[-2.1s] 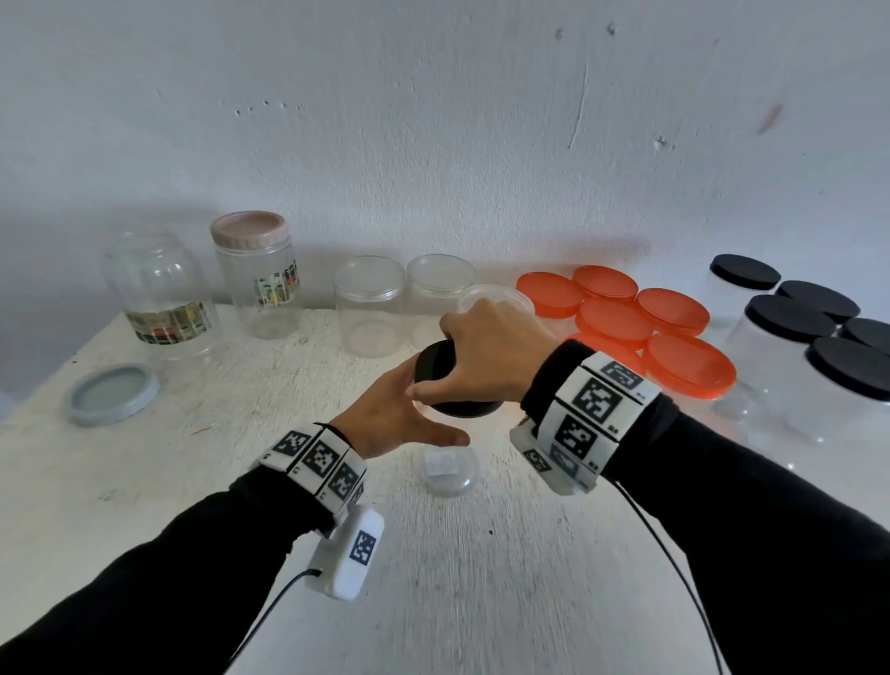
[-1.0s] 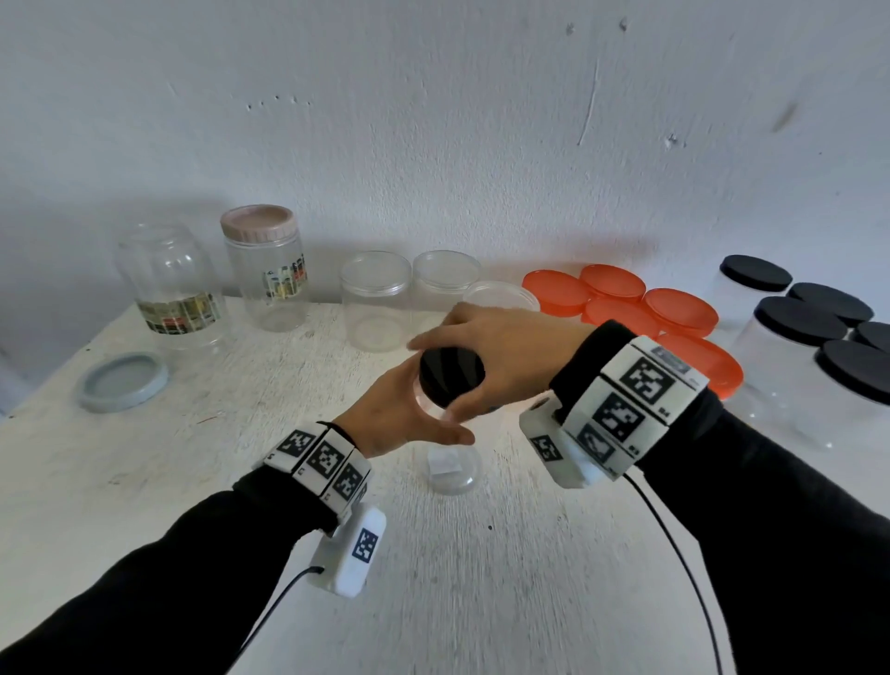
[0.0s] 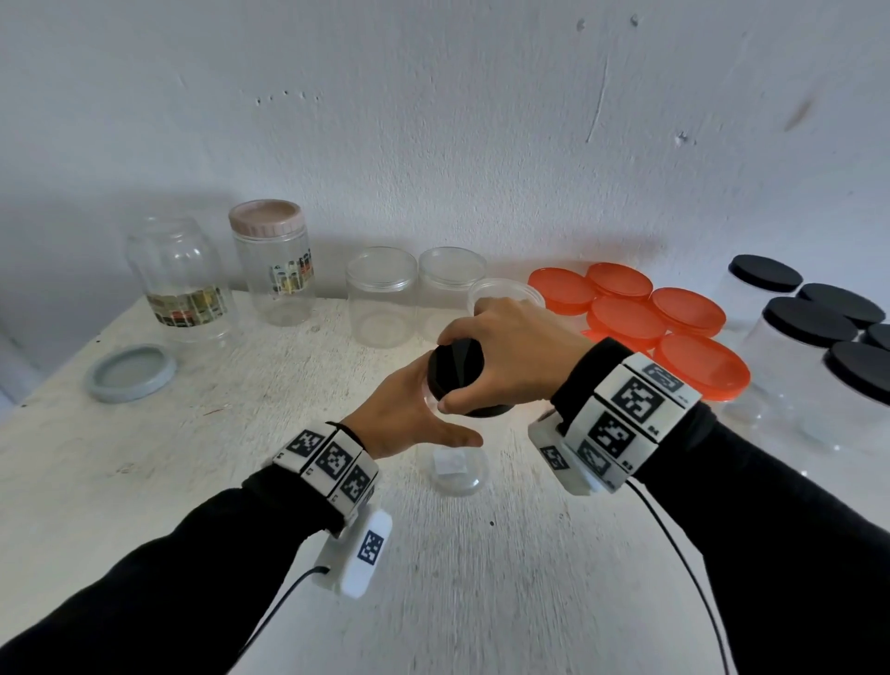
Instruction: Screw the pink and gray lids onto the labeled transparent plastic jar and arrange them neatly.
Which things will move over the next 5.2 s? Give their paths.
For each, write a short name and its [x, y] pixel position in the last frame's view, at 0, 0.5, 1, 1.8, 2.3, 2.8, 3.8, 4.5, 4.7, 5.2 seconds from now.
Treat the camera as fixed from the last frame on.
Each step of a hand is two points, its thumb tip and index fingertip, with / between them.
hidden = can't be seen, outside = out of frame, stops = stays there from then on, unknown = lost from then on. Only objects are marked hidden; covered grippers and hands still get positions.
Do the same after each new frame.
clear jar with black lid: [462, 420] [574, 439] [826, 486] outside outside outside hidden hidden hidden hidden
labeled clear jar: [179, 281] [179, 281] [179, 281] [179, 281] [179, 281] [179, 281] [179, 281] [178, 286] [185, 291] [222, 304]
left hand: [482, 437]/[474, 358] [528, 419]/[534, 372] [624, 402]/[629, 358] [629, 389]/[630, 350] [641, 394]/[632, 351] [647, 378]/[633, 345] [136, 397]/[129, 350] [131, 405]/[145, 338] [130, 406]/[147, 340] [136, 401]/[149, 340]
right hand: [433, 398]/[431, 338] [566, 433]/[539, 353] [810, 474]/[795, 389] outside outside outside [227, 323]/[226, 295] [146, 281]/[160, 230] [158, 297]/[137, 215] [215, 321]/[243, 249]

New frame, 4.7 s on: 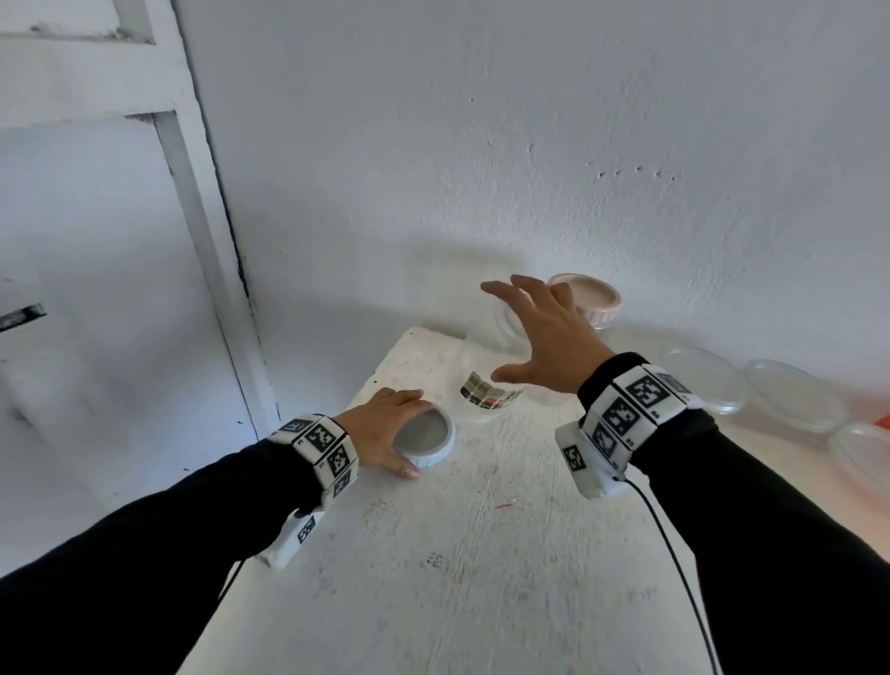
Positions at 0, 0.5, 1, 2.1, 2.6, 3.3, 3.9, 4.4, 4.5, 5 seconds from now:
gray lid: [424, 436] [429, 436] [433, 421] [565, 379] [685, 403] [673, 404] [660, 413] [655, 407] [658, 413] [657, 415]
labeled clear jar: [498, 365] [544, 394] [593, 418] [661, 446] [639, 459] [667, 482] [644, 484] stops
left hand: [421, 473]/[434, 398] [427, 469]/[435, 399] [436, 458]/[444, 399] [586, 428]/[566, 332] [705, 452]/[683, 351] [702, 507]/[618, 358] [682, 492]/[638, 390] [693, 495]/[641, 389] stops
right hand: [492, 375]/[489, 285] [563, 423]/[597, 344] [605, 491]/[646, 410] [637, 496]/[685, 445] [634, 506]/[660, 448] [715, 420]/[711, 331] [674, 459]/[613, 375] [632, 434]/[634, 356] [653, 453]/[615, 364] [634, 440]/[609, 366]

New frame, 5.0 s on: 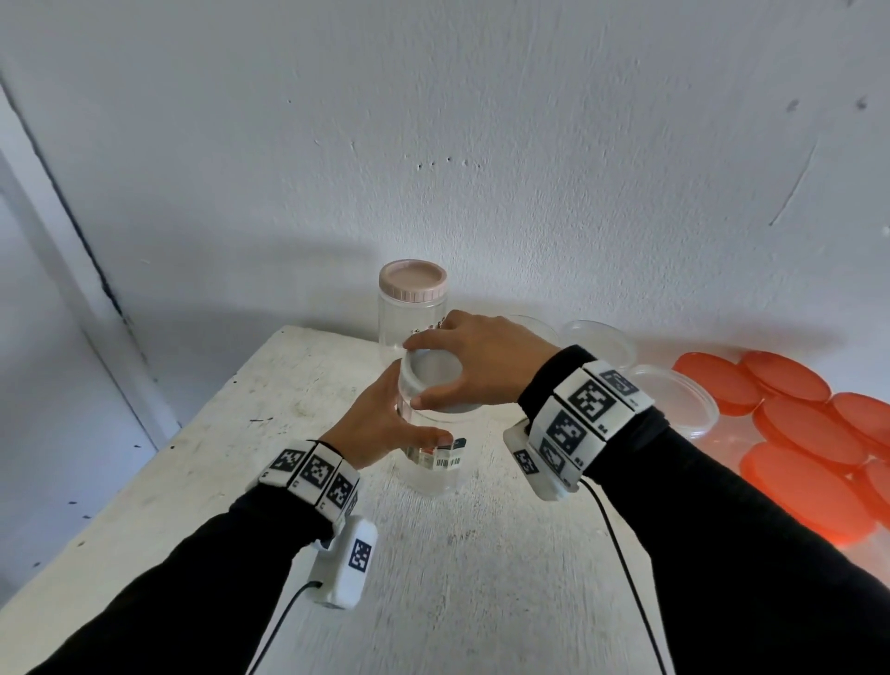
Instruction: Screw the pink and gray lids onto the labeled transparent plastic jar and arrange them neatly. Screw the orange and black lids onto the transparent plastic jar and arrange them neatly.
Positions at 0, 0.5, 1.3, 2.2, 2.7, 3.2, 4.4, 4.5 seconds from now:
gray lid: [438, 374] [432, 369] [278, 272] [289, 261] stops
labeled clear jar: [434, 438] [433, 430] [291, 331] [300, 317] [284, 307] stops
labeled jar with pink lid: [412, 306] [412, 306] [409, 313] [352, 300] stops
small clear jar with clear lid: [533, 334] [533, 334] [533, 334] [533, 334] [501, 362] [440, 345] [420, 344] [420, 344]
small clear jar with clear lid: [597, 351] [597, 351] [597, 351] [597, 351] [597, 351] [597, 351] [551, 357] [523, 351]
left hand: [462, 438]/[442, 357] [452, 433]/[429, 353] [270, 312]/[270, 273] [276, 293]/[270, 250] [343, 307]/[346, 263] [344, 317]/[350, 278] stops
right hand: [404, 397]/[398, 337] [401, 392]/[402, 330] [383, 334]/[440, 312] [335, 327]/[388, 296] [475, 358]/[497, 328] [431, 343]/[437, 312] [541, 350]/[556, 326] [518, 350]/[531, 324]

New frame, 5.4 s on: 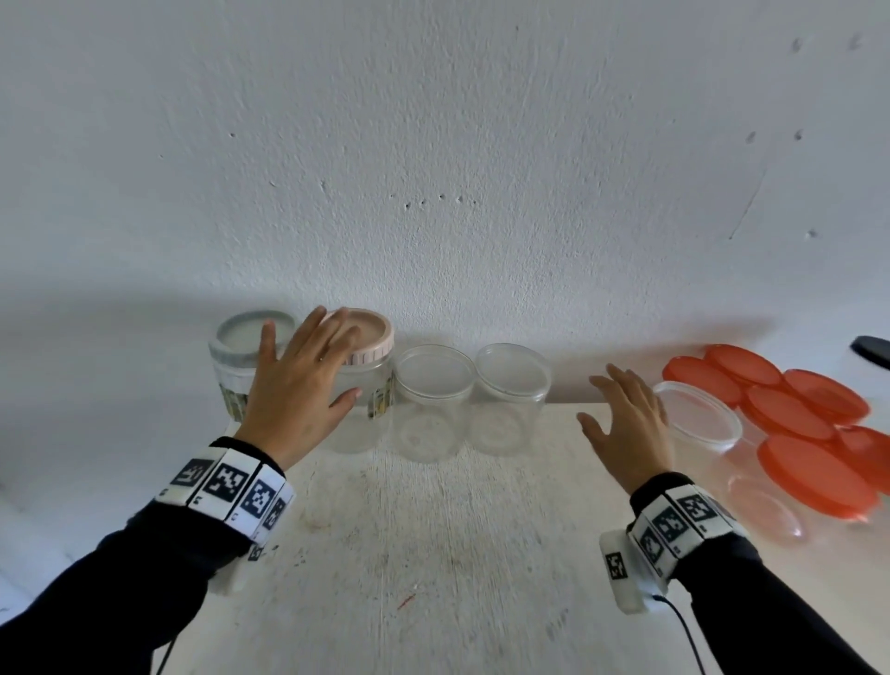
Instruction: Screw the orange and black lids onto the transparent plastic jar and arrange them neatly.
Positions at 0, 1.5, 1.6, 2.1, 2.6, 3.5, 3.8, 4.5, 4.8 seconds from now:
large clear jar with clear lid: [688, 444] [598, 436] [604, 401] [488, 342] [470, 329] stops
clear jar with orange lid: [800, 490] [764, 492] [732, 485] [649, 466] [604, 415] [641, 398] [595, 402] [594, 401] [598, 409]
clear jar with orange lid: [699, 388] [699, 388] [699, 388] [699, 388] [699, 388] [689, 390] [685, 398] [646, 403] [656, 405]
left hand: [353, 400]/[353, 339] [691, 465]/[589, 377] [722, 437]/[587, 340] [535, 345]/[457, 283] [507, 324]/[428, 274] [638, 398]/[620, 372] [600, 423]/[597, 382] [590, 417]/[594, 381] [589, 419]/[592, 384]
right hand: [583, 416]/[594, 377] [771, 515]/[734, 453] [739, 508]/[709, 449] [653, 476]/[621, 434] [608, 429]/[592, 401] [678, 397]/[675, 365] [695, 404]/[687, 382] [651, 418]/[640, 389] [709, 412]/[712, 375]

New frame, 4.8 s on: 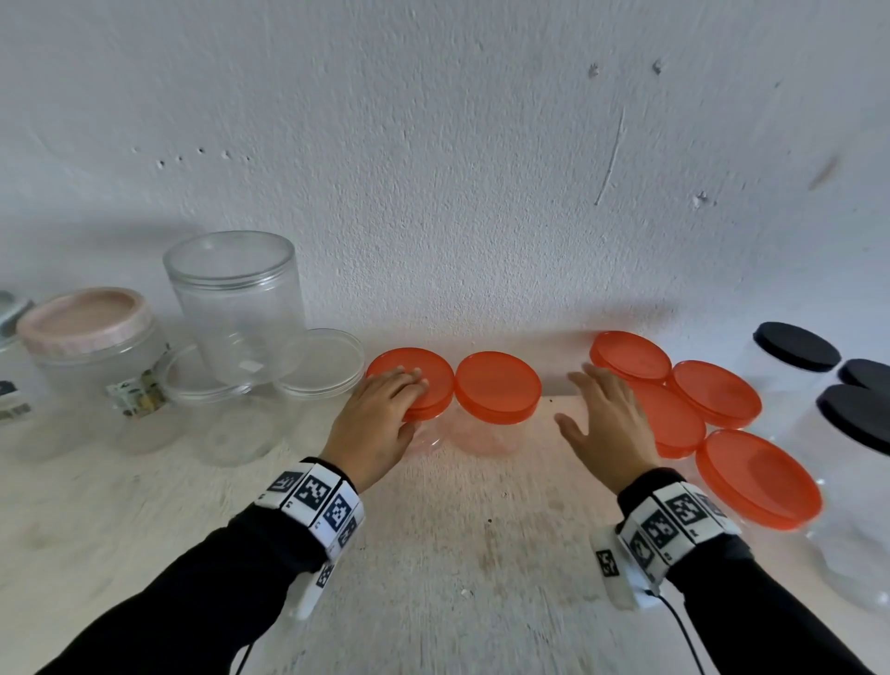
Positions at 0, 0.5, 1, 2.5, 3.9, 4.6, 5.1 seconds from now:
clear jar with orange lid: [663, 430] [584, 458] [561, 491] [418, 358] [416, 345] stops
clear jar with orange lid: [748, 494] [748, 494] [734, 484] [605, 493] [508, 341] stops
left hand: [415, 419]/[425, 378] [431, 412]/[434, 372] [586, 534]/[568, 428] [439, 376]/[415, 322] [439, 359]/[425, 321] stops
right hand: [557, 412]/[570, 368] [573, 481]/[575, 441] [700, 469]/[728, 427] [584, 524]/[608, 447] [487, 360]/[514, 302] [496, 407]/[537, 361] [527, 438]/[561, 386]

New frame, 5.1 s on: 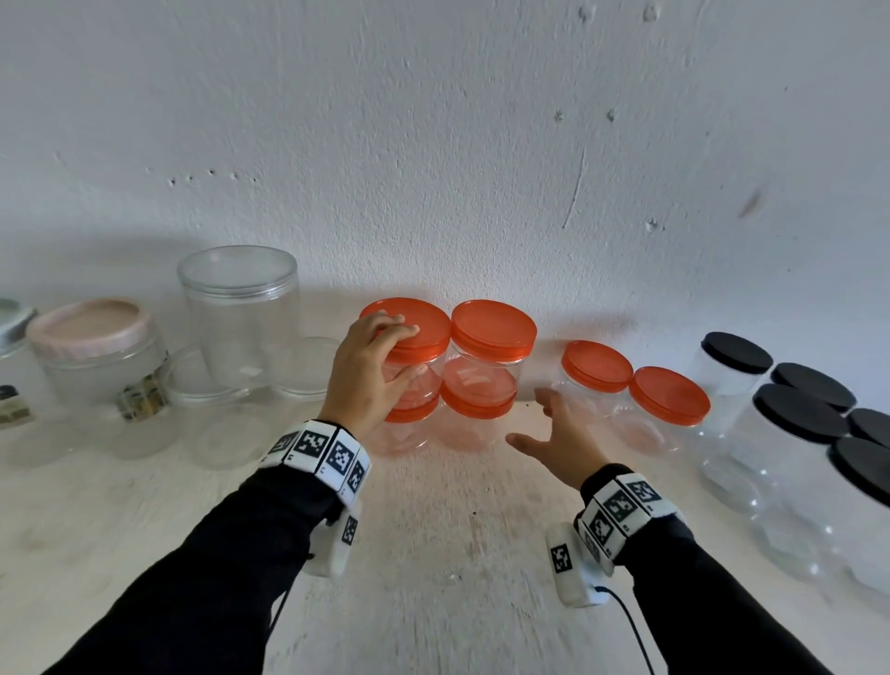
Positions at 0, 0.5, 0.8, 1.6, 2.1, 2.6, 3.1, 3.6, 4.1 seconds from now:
clear jar with orange lid: [591, 381] [594, 378] [589, 377] [552, 399] [566, 405] stops
clear jar with orange lid: [662, 411] [662, 411] [662, 411] [662, 411] [667, 409] [636, 441] [646, 417] [588, 347] [568, 353]
right hand: [506, 434]/[536, 388] [588, 410]/[595, 375] [593, 390]/[593, 356] [552, 410]/[541, 394] [628, 403]/[637, 373] [610, 458]/[614, 406] [628, 439]/[641, 372] [566, 358]/[587, 307] [555, 394]/[605, 333]

